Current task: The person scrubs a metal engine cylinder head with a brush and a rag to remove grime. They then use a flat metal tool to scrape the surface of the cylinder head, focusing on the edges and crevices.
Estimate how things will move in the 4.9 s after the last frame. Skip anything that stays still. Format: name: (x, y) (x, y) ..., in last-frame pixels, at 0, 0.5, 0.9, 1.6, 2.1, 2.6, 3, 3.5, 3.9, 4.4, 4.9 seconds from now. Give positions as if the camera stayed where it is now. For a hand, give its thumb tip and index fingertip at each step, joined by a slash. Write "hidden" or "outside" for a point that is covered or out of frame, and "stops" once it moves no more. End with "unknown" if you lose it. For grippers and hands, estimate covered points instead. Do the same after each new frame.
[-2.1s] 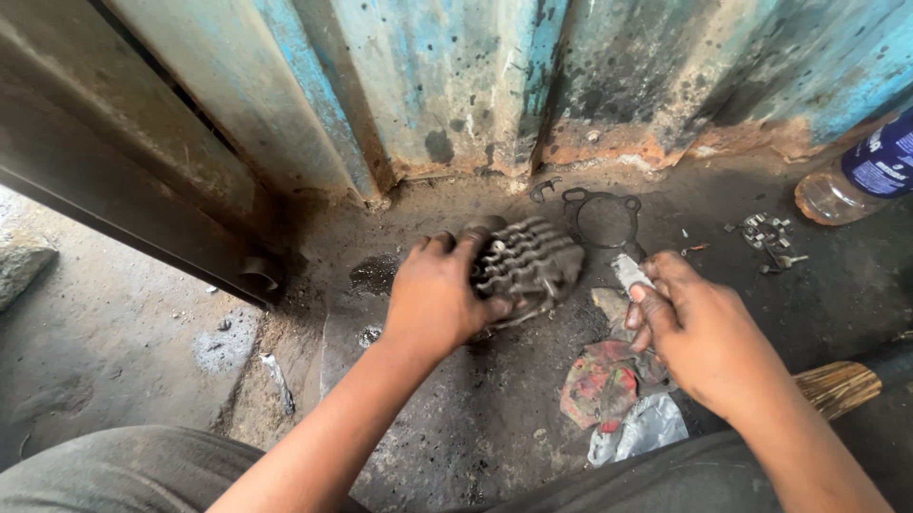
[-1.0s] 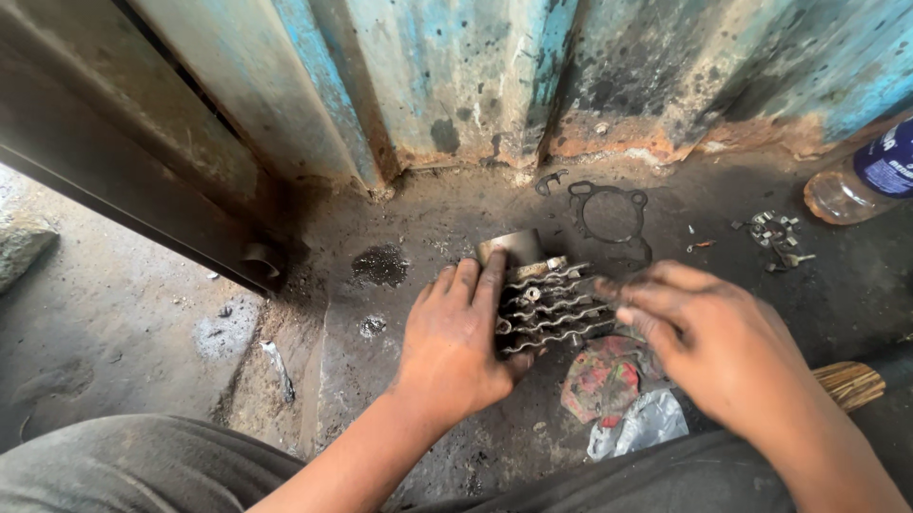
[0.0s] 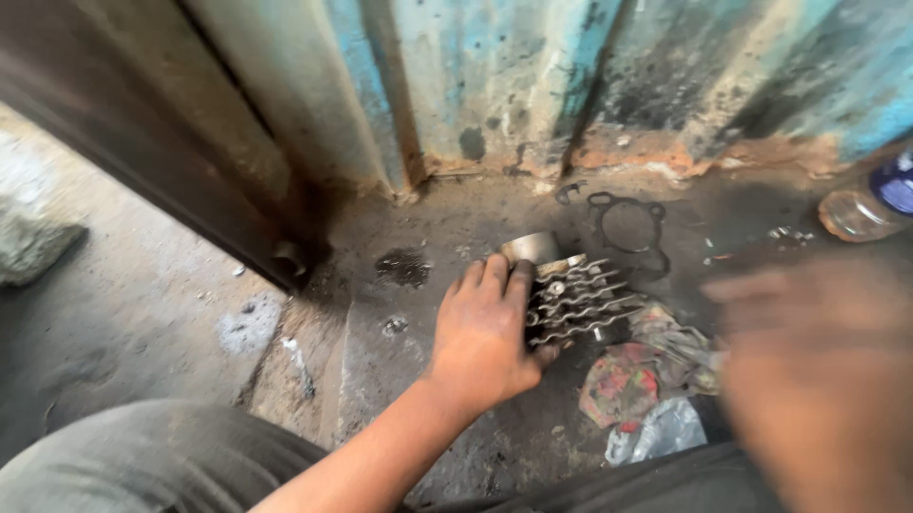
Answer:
finned metal engine cylinder: (561, 296) (564, 297) (568, 298) (572, 305) (569, 310) (572, 305) (573, 304) (574, 305) (570, 306) (573, 312) (579, 309)
flat metal scraper blade: (609, 321) (607, 309) (622, 313) (649, 319) (648, 331) (647, 340) hidden hidden hidden hidden hidden
left hand: (552, 351)/(524, 261) (552, 358)/(528, 262) (555, 359)/(529, 268) (557, 366)/(536, 279) (553, 376)/(545, 297) (558, 365)/(537, 283) (557, 365)/(537, 287) (548, 371)/(548, 295) (559, 369)/(544, 297) (554, 370)/(542, 299) (542, 338)/(547, 297)
right hand: (623, 339)/(639, 320) (617, 330)/(624, 308) (664, 368)/(640, 330) (666, 321)/(661, 312) (632, 370)/(617, 348) (674, 371)/(671, 332) (683, 364)/(645, 324) (638, 390)/(616, 367) (673, 372)/(677, 363) (642, 386)/(637, 374) (636, 374)/(634, 371)

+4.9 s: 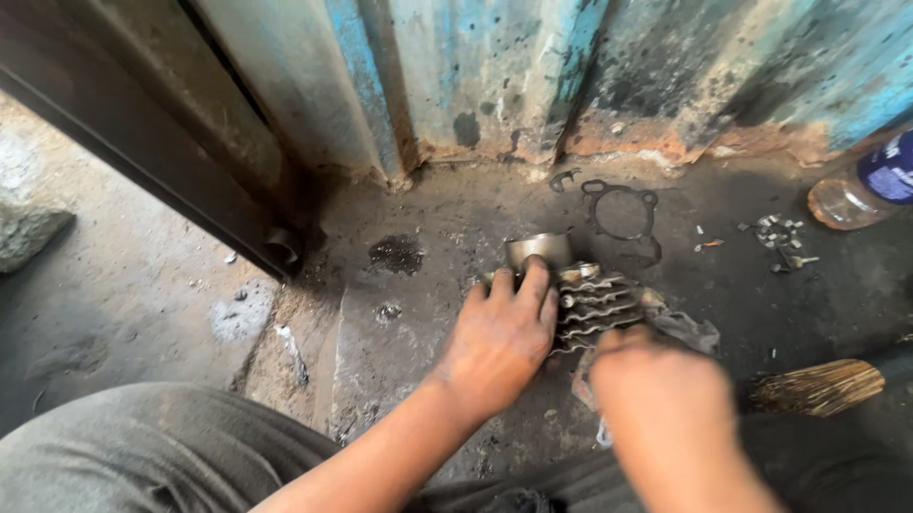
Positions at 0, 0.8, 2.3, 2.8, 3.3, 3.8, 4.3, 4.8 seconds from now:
flat metal scraper blade: hidden hidden (679, 338) (672, 334) (665, 330) (645, 340) (661, 334) hidden
left hand: (537, 332)/(542, 291) (541, 328)/(544, 300) (540, 344)/(543, 293) (534, 334)/(543, 291) (550, 359)/(543, 294) (534, 336)/(548, 298) (549, 358)/(543, 289) (550, 357)/(536, 290)
right hand: (630, 366)/(628, 363) (674, 364)/(681, 379) (717, 364)/(696, 336) (676, 354)/(657, 334) (711, 358)/(702, 348) (690, 363)/(661, 328) (664, 357)/(712, 364) (646, 375)/(624, 348)

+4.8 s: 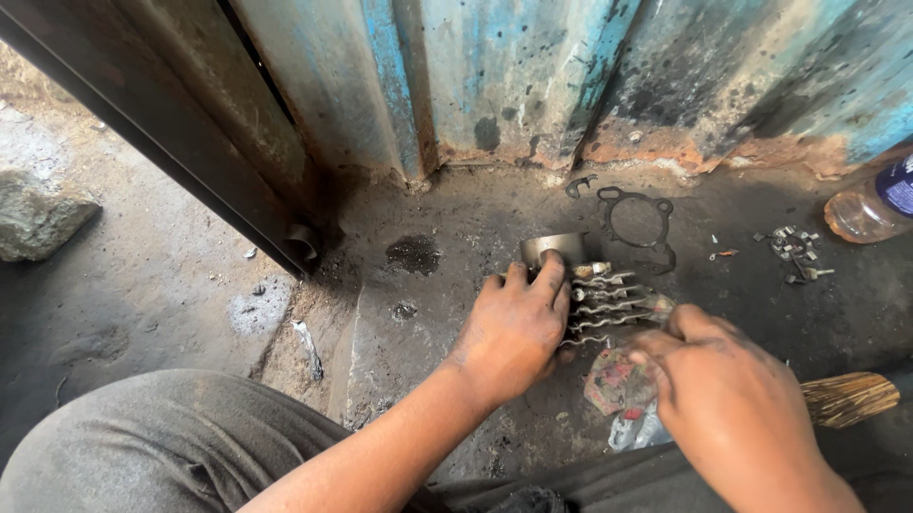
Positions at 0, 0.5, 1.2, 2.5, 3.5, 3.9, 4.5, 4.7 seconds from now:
flat metal scraper blade: hidden hidden hidden hidden hidden (658, 314) (649, 344) (621, 341)
left hand: (563, 355)/(551, 289) (557, 354)/(555, 293) (551, 348)/(554, 298) (538, 345)/(559, 286) (549, 355)/(551, 280) (561, 353)/(553, 281) stops
right hand: (658, 374)/(636, 347) (629, 386)/(617, 346) (645, 348)/(643, 335) (610, 371)/(611, 356) (623, 362)/(629, 347) (696, 314)/(705, 306) (661, 356)/(649, 337) (652, 366)/(638, 345)

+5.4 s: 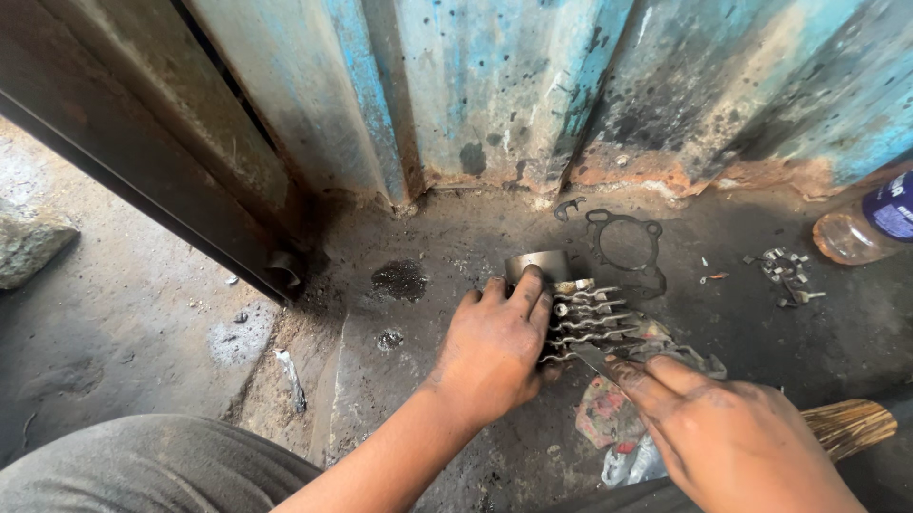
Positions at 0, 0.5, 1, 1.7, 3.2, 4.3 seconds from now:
flat metal scraper blade: (605, 365) (607, 359) (608, 360) (612, 364) (635, 381) (576, 363)
left hand: (552, 377)/(536, 298) (551, 374)/(536, 299) (550, 375)/(537, 300) (548, 375)/(530, 308) (548, 379)/(541, 302) (527, 376)/(530, 283)
right hand: (655, 425)/(636, 385) (642, 398)/(624, 365) (646, 392)/(632, 365) (644, 395)/(634, 363) (657, 399)/(645, 368) (609, 392)/(592, 362)

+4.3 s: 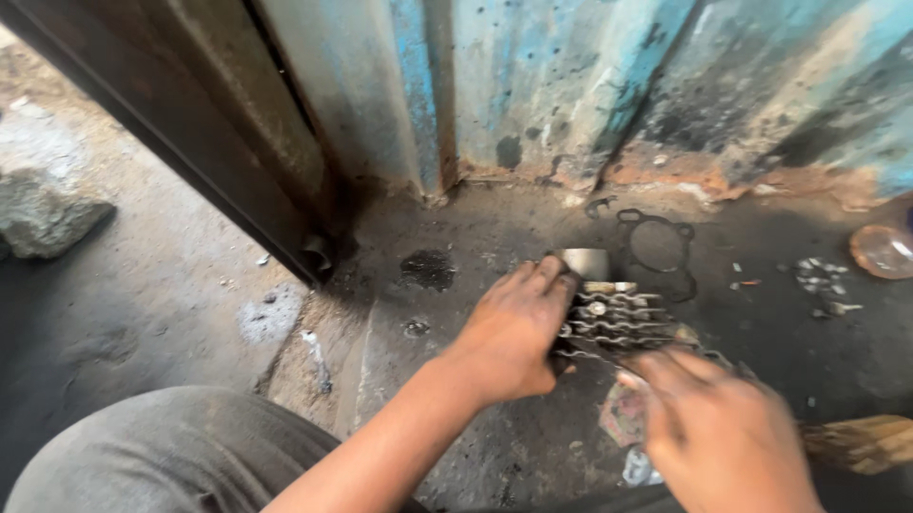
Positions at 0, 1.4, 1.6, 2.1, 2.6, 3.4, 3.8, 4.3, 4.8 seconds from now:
flat metal scraper blade: (613, 359) (630, 357) (678, 347) (741, 322) (677, 347) (649, 408) (749, 361) (705, 359) (720, 354)
dirty red and gray rag: (628, 410) (628, 410) (628, 410) (628, 410) (628, 410) (671, 450) (704, 443) stops
left hand: (561, 370)/(568, 278) (542, 373)/(570, 286) (539, 368)/(568, 282) (541, 366)/(569, 276) (536, 366)/(561, 281) (556, 364)/(561, 284) (565, 364)/(568, 278) (568, 364)/(566, 279) (559, 369)/(563, 285)
right hand: (648, 390)/(630, 360) (630, 362)/(630, 360) (696, 354)/(705, 370) (770, 325)/(757, 337) (688, 399)/(694, 389) (661, 418)/(665, 431) (779, 360)/(775, 382) (723, 347)/(725, 376) (739, 342)/(763, 374)

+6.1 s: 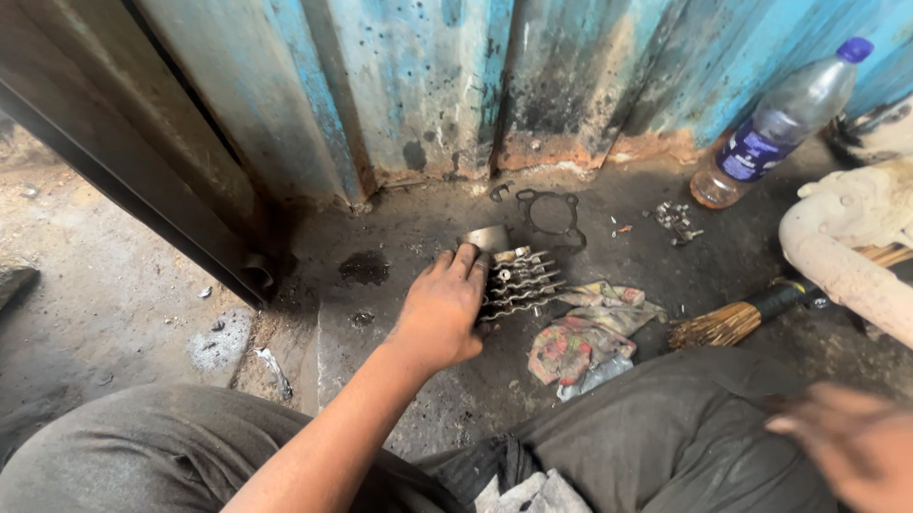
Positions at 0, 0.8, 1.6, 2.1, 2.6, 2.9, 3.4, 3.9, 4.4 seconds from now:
finned metal engine cylinder: (509, 279) (511, 283) (513, 280) (507, 267) (510, 264) (509, 257) (512, 265) stops
flat metal scraper blade: hidden (756, 447) (677, 347) (614, 266) (628, 271) (621, 266) (587, 289) (577, 291) (577, 290)
left hand: (483, 331)/(480, 256) (488, 334)/(482, 261) (489, 333)/(486, 256) (476, 317)/(478, 245) (483, 309)/(476, 241) (487, 302)/(483, 235) (480, 316)/(485, 242) stops
right hand: (793, 435)/(774, 397) outside (655, 337)/(628, 304) (644, 263)/(631, 269) (657, 264)/(648, 265) (650, 266)/(642, 258) (619, 300)/(603, 280) (613, 301)/(595, 282) (609, 301)/(588, 282)

